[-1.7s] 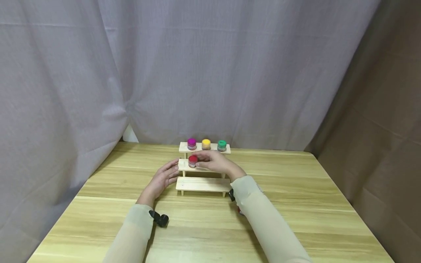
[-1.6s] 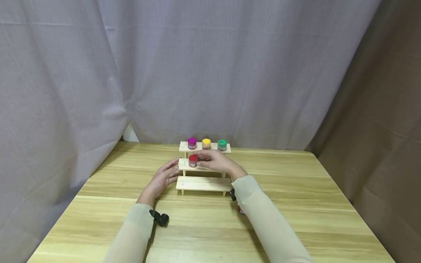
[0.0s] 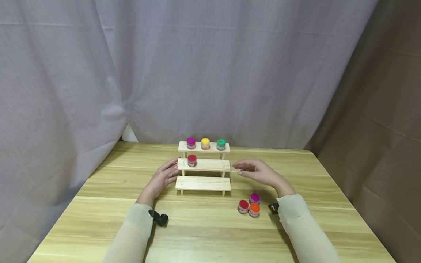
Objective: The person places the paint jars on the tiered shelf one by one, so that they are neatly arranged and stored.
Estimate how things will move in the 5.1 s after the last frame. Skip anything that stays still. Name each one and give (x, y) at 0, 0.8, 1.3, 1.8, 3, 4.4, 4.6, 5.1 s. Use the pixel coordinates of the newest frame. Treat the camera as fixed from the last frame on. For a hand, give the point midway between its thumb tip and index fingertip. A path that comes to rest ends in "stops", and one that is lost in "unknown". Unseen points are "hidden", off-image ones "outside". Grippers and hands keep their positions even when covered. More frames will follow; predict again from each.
magenta-lidded paint jar: (255, 199) (255, 199) (254, 198) (254, 198) (254, 197) (242, 175) (238, 173) (228, 166)
right hand: (243, 168) (263, 188) (263, 195) (260, 197) (261, 195) (248, 173) (244, 171) (235, 164)

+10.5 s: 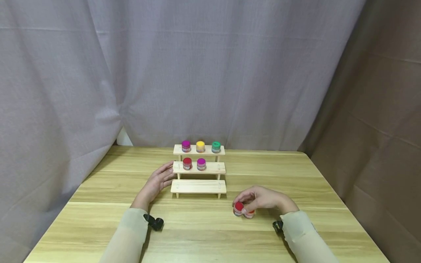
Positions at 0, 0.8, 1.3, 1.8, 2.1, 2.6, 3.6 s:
red-lidded paint jar: (238, 209) (237, 207) (238, 204) (242, 192) (241, 182) (231, 171) (219, 166)
right hand: (246, 207) (244, 206) (245, 202) (248, 190) (247, 180) (238, 170) (225, 163)

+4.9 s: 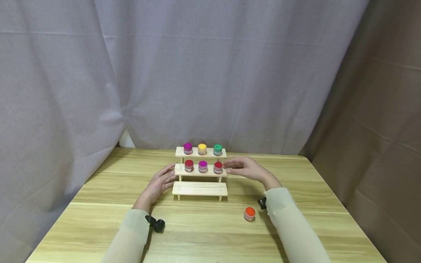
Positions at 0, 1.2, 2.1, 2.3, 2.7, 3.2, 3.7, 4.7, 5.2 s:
orange-lidded paint jar: (249, 214) (249, 214) (249, 214) (249, 214) (249, 214) (249, 214) (249, 213) (235, 197) (224, 191)
right hand: (232, 167) (254, 200) (257, 211) (257, 212) (257, 212) (257, 212) (256, 211) (243, 195) (231, 190)

